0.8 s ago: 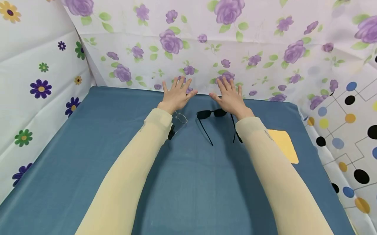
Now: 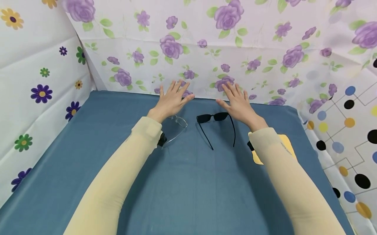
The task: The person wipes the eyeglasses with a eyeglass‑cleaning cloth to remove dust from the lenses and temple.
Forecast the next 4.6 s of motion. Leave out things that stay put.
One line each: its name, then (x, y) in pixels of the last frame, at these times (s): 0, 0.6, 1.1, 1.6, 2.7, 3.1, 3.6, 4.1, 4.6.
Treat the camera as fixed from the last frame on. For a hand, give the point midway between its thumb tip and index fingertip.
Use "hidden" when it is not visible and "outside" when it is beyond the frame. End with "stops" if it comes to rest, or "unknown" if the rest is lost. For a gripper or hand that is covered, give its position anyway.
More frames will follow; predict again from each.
left hand: (189, 90) (190, 93) (195, 95) (197, 100) (201, 109) (200, 115) (199, 121) stops
right hand: (217, 93) (229, 93) (235, 96) (241, 100) (252, 113) (255, 117) (255, 123) (258, 132) (260, 138)

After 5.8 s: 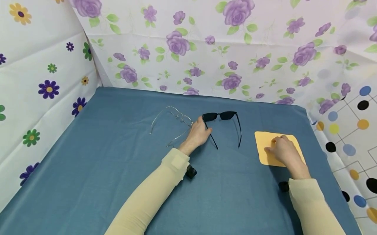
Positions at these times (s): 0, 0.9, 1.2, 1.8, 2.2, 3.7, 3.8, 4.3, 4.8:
black sunglasses: (219, 116) (220, 116) (221, 116) (223, 118) (227, 121) (231, 131) (232, 131) (232, 132) (232, 127)
yellow cleaning cloth: (276, 149) (274, 149) (275, 150) (272, 147) (272, 140) (273, 145) (272, 144) (271, 136) (264, 130)
left hand: (203, 121) (204, 121) (204, 121) (206, 119) (208, 117) (218, 115) (218, 115) (223, 115) (226, 115)
right hand: (265, 144) (265, 145) (266, 145) (266, 137) (270, 131) (267, 134) (266, 134) (267, 126) (262, 120)

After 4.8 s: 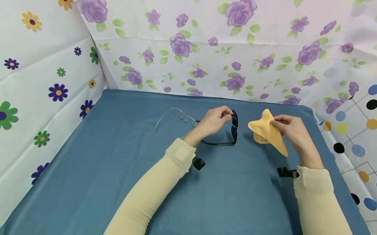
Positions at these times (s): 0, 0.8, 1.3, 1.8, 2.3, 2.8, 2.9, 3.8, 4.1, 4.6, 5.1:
black sunglasses: (235, 127) (237, 125) (238, 125) (238, 128) (234, 129) (234, 131) (231, 132) (227, 135) (231, 135) (231, 135) (225, 131)
yellow cleaning cloth: (267, 131) (258, 123) (259, 122) (259, 122) (257, 122) (251, 121) (250, 120) (235, 118) (233, 116) (231, 114) (226, 118)
left hand: (229, 116) (224, 114) (224, 114) (223, 115) (225, 113) (224, 110) (224, 110) (221, 111) (221, 112) (220, 111) (217, 107)
right hand: (266, 120) (259, 112) (260, 112) (260, 111) (258, 111) (252, 112) (251, 112) (231, 117) (229, 117) (228, 118) (226, 125)

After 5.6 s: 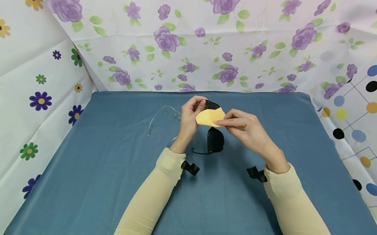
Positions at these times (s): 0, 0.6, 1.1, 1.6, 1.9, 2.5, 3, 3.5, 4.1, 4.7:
black sunglasses: (213, 129) (210, 128) (225, 131) (226, 133) (220, 134) (223, 132) (226, 131) (227, 130) (219, 128) (213, 124)
yellow cleaning cloth: (216, 117) (235, 116) (234, 117) (235, 116) (233, 115) (226, 108) (227, 108) (227, 108) (232, 116) (227, 117)
left hand: (205, 102) (209, 104) (215, 109) (215, 109) (215, 108) (214, 107) (214, 107) (214, 107) (208, 104) (203, 101)
right hand: (218, 125) (232, 107) (229, 109) (231, 109) (229, 110) (226, 112) (227, 111) (228, 110) (229, 110) (225, 114)

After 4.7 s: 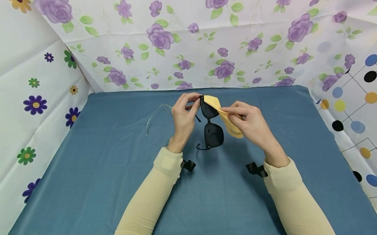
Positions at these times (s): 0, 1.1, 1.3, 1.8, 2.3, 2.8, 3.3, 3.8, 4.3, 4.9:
black sunglasses: (210, 121) (217, 124) (220, 128) (218, 132) (214, 129) (213, 127) (213, 126) (211, 123) (213, 123) (216, 131)
yellow cleaning cloth: (223, 114) (215, 110) (217, 107) (220, 104) (232, 115) (229, 114) (229, 115) (222, 113) (233, 115) (216, 104)
left hand: (198, 98) (205, 102) (208, 104) (210, 106) (206, 103) (204, 102) (203, 101) (200, 99) (201, 101) (208, 106)
right hand: (221, 111) (214, 118) (216, 114) (222, 108) (229, 105) (226, 107) (225, 108) (222, 113) (228, 106) (215, 112)

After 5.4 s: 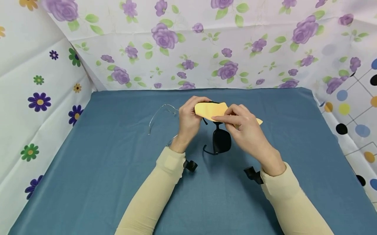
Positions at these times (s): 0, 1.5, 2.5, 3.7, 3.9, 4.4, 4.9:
black sunglasses: (218, 127) (216, 123) (216, 125) (214, 125) (215, 126) (213, 122) (208, 114)
yellow cleaning cloth: (217, 111) (227, 108) (216, 115) (214, 115) (215, 115) (220, 113) (225, 126)
left hand: (207, 103) (204, 101) (202, 100) (199, 99) (199, 98) (195, 96) (193, 96)
right hand: (216, 119) (231, 111) (217, 122) (217, 122) (219, 121) (225, 119) (227, 128)

